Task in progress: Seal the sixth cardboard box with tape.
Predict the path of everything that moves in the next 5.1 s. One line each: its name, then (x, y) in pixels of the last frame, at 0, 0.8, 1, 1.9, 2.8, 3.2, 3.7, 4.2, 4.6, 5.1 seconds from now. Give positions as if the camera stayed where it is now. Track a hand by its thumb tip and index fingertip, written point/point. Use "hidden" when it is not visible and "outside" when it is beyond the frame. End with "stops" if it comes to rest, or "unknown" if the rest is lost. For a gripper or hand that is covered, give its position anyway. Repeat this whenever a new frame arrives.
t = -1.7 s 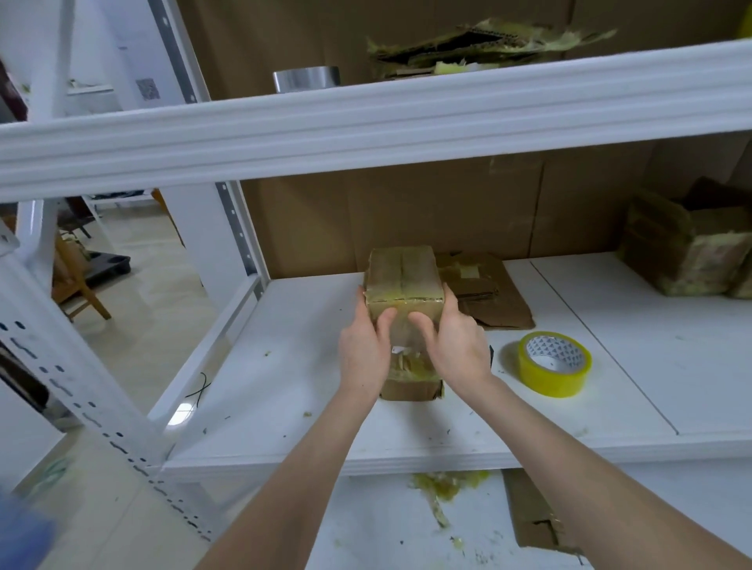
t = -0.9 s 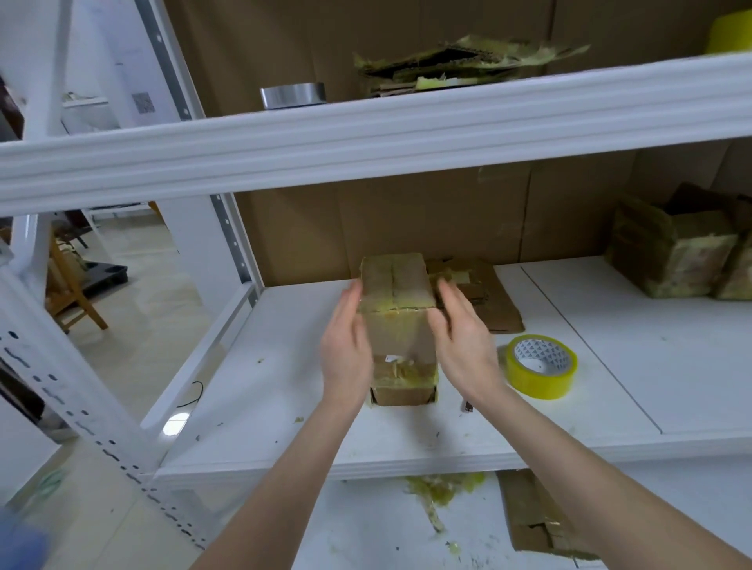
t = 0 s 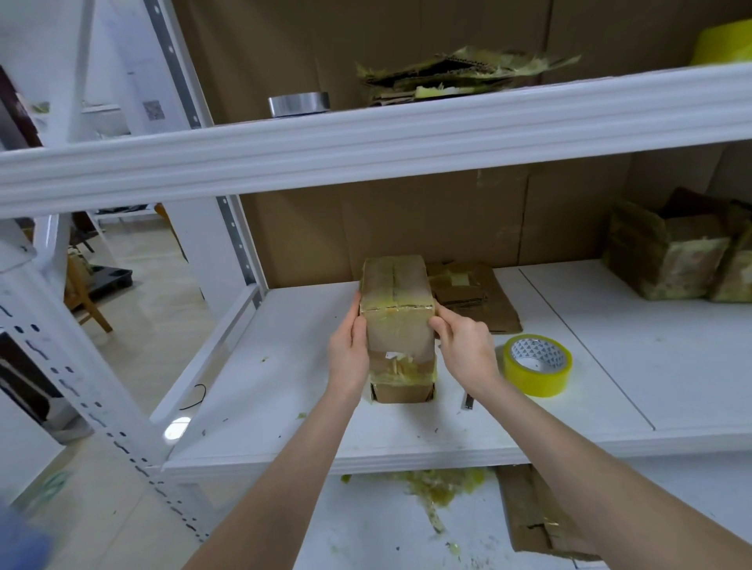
narrow taped cardboard box: (398, 324) (387, 327) (380, 333) (374, 346) (393, 327) (396, 328) (405, 333) (399, 333) stops
yellow tape roll: (537, 364) (537, 364) (537, 364) (537, 364) (537, 364) (536, 361) (506, 306) (498, 302) (489, 315) (480, 325)
left hand: (358, 314)/(359, 291) (394, 293)/(350, 280) (404, 314)/(364, 291) (371, 309)/(333, 289) (411, 332)/(406, 295) (414, 332)/(415, 294) (450, 283)/(421, 232) (446, 256)/(454, 266) (379, 279)/(384, 290) (318, 296)/(321, 303)
right hand: (436, 313)/(430, 298) (410, 339)/(405, 324) (425, 324)/(417, 325) (395, 317)/(404, 291) (426, 336)/(435, 290) (517, 373)/(519, 366) (509, 315)/(502, 306) (506, 302)/(491, 302) (474, 310)/(491, 317) (456, 301)/(472, 319)

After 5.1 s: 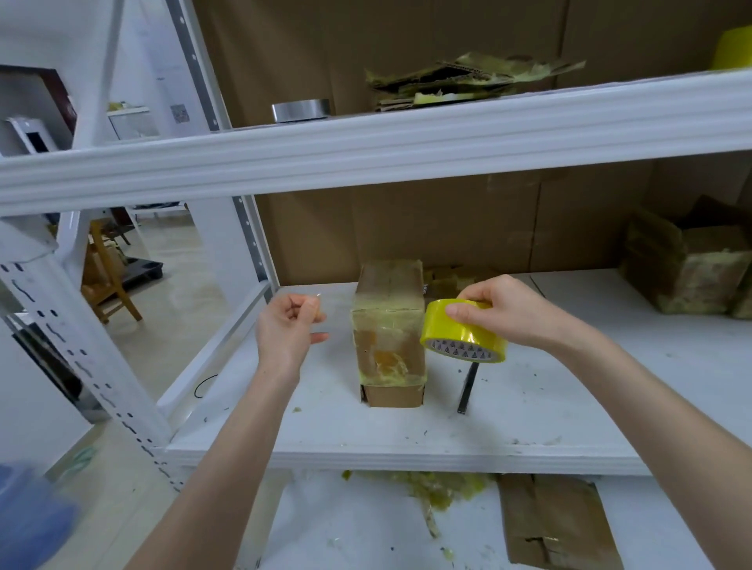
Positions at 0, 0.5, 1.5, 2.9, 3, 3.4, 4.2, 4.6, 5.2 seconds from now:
narrow taped cardboard box: (390, 333) (390, 333) (382, 326) (380, 326) (381, 327) (379, 325) (385, 324) (407, 322) (399, 322)
yellow tape roll: (463, 330) (459, 314) (430, 312) (447, 323) (453, 329) (460, 362) stops
slim metal utility knife: (468, 387) (468, 387) (468, 387) (468, 387) (468, 387) (468, 387) (489, 307) (459, 271) (447, 283)
left hand: (310, 295)/(313, 302) (311, 298)/(316, 302) (337, 303)/(333, 306) (403, 314)/(406, 303) (405, 315)/(409, 304) (408, 314)/(412, 310) (408, 307)/(403, 286) (447, 305)/(431, 294) (420, 293)/(408, 319)
right hand: (441, 306)/(457, 324) (444, 292)/(460, 298) (418, 294)/(436, 294) (438, 313)/(440, 316) (440, 319)/(444, 322) (494, 359)/(482, 363) (479, 308)/(483, 303) (444, 285)/(445, 282) (450, 325)/(458, 321)

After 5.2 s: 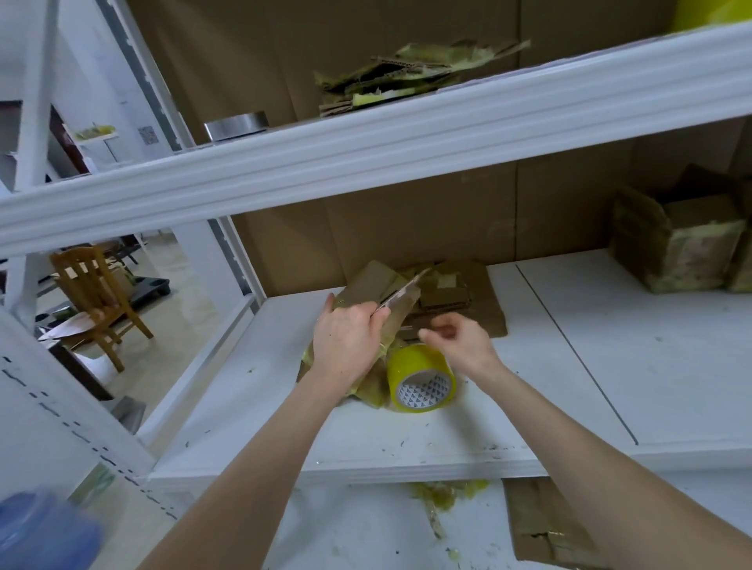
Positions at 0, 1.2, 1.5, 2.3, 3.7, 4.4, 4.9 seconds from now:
narrow taped cardboard box: (362, 334) (337, 339) (344, 352) (343, 354) (338, 346) stops
yellow tape roll: (421, 377) (391, 339) (437, 357) (442, 384) (441, 364) (507, 369) (512, 362)
slim metal utility knife: (399, 291) (356, 290) (352, 321) (350, 320) hidden (423, 403) (423, 403)
left hand: (380, 302)/(370, 330) (342, 304)/(342, 299) (342, 333)/(340, 331) (340, 334)/(343, 326) (351, 408)/(371, 392) (446, 337)/(450, 328) (488, 330)/(491, 335)
right hand: (417, 331)/(428, 324) (386, 321)/(393, 330) (406, 343)/(412, 327) (410, 340)/(417, 350) (423, 319)/(424, 332) (502, 324)/(500, 333) (497, 330)/(498, 328)

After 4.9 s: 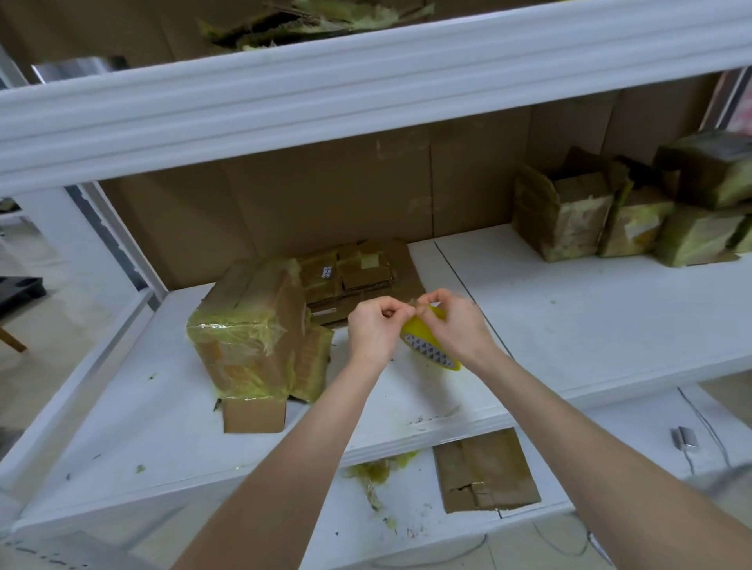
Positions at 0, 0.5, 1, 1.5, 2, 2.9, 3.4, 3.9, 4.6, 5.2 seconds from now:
narrow taped cardboard box: (251, 338) (251, 338) (256, 341) (267, 344) (294, 347) stops
yellow tape roll: (431, 337) (408, 327) (433, 334) (429, 349) stops
left hand: (409, 308)/(412, 312) (387, 312)/(381, 324) (253, 313)/(274, 305) (215, 322)/(212, 300) (230, 326)/(236, 311) (244, 361)/(243, 331) (229, 370)/(237, 342) (229, 357)/(238, 355) (255, 359)/(240, 339) (241, 348)/(242, 326)
right hand: (417, 306)/(418, 305) (397, 315)/(392, 298) (403, 340)/(392, 322) (256, 328)/(293, 301) (303, 323)/(319, 300) (313, 352)/(315, 353) (321, 347)/(318, 334) (327, 349)/(322, 356) (301, 357)/(321, 354) (300, 344)/(319, 343)

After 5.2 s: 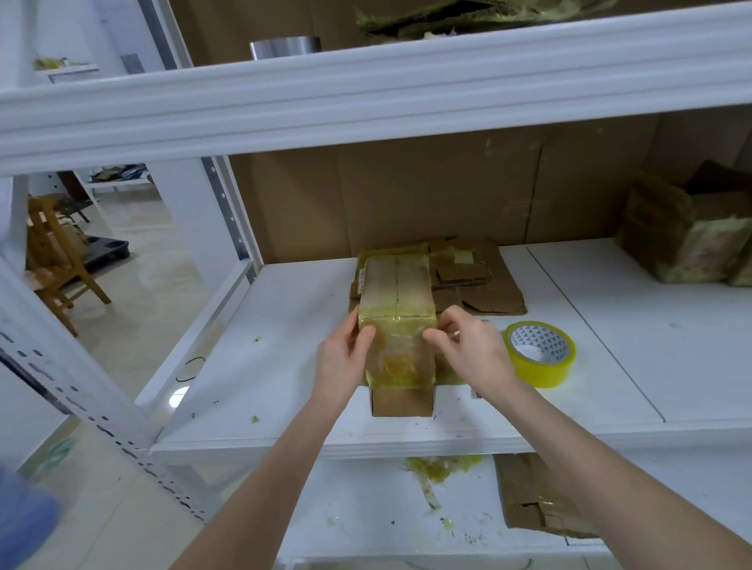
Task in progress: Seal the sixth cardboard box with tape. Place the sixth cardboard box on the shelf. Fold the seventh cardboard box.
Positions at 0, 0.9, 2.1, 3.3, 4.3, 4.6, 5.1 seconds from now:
narrow taped cardboard box: (398, 330) (430, 263) (697, 264) (626, 291) outside stops
left hand: (367, 322)/(364, 302) (420, 265)/(405, 237) outside outside outside outside (589, 362)/(562, 314)
right hand: (423, 327)/(438, 329) (466, 262)/(464, 271) outside outside outside outside (623, 341)/(610, 306)

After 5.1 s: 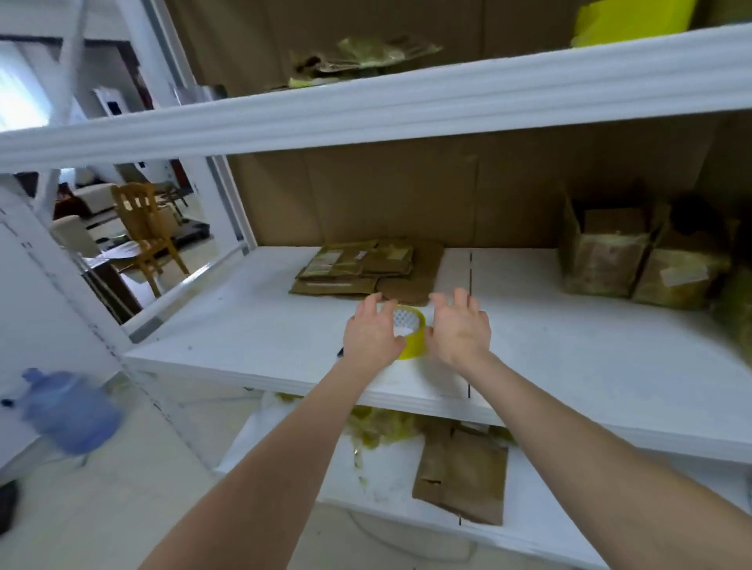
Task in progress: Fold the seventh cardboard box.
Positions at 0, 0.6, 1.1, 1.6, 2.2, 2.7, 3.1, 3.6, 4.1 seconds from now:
cardboard box with blue-edged sticker: (358, 260) (355, 259) (339, 254) (283, 266) (268, 301) (261, 298) (272, 297) (278, 297) (279, 299)
left hand: (400, 335)/(393, 296) (321, 289)/(315, 266) (288, 259)/(284, 247) (222, 243)/(214, 232) (207, 277)/(207, 266) (217, 282)/(209, 254) (231, 286)/(227, 260) (224, 281)/(224, 280) (242, 273)/(227, 220)
right hand: (428, 321)/(434, 293) (372, 262)/(398, 250) (352, 243)/(370, 245) (288, 274)/(311, 258) (270, 287)/(295, 276) (248, 274)/(277, 249) (246, 275)/(279, 259) (269, 292)/(273, 283) (262, 293)/(311, 253)

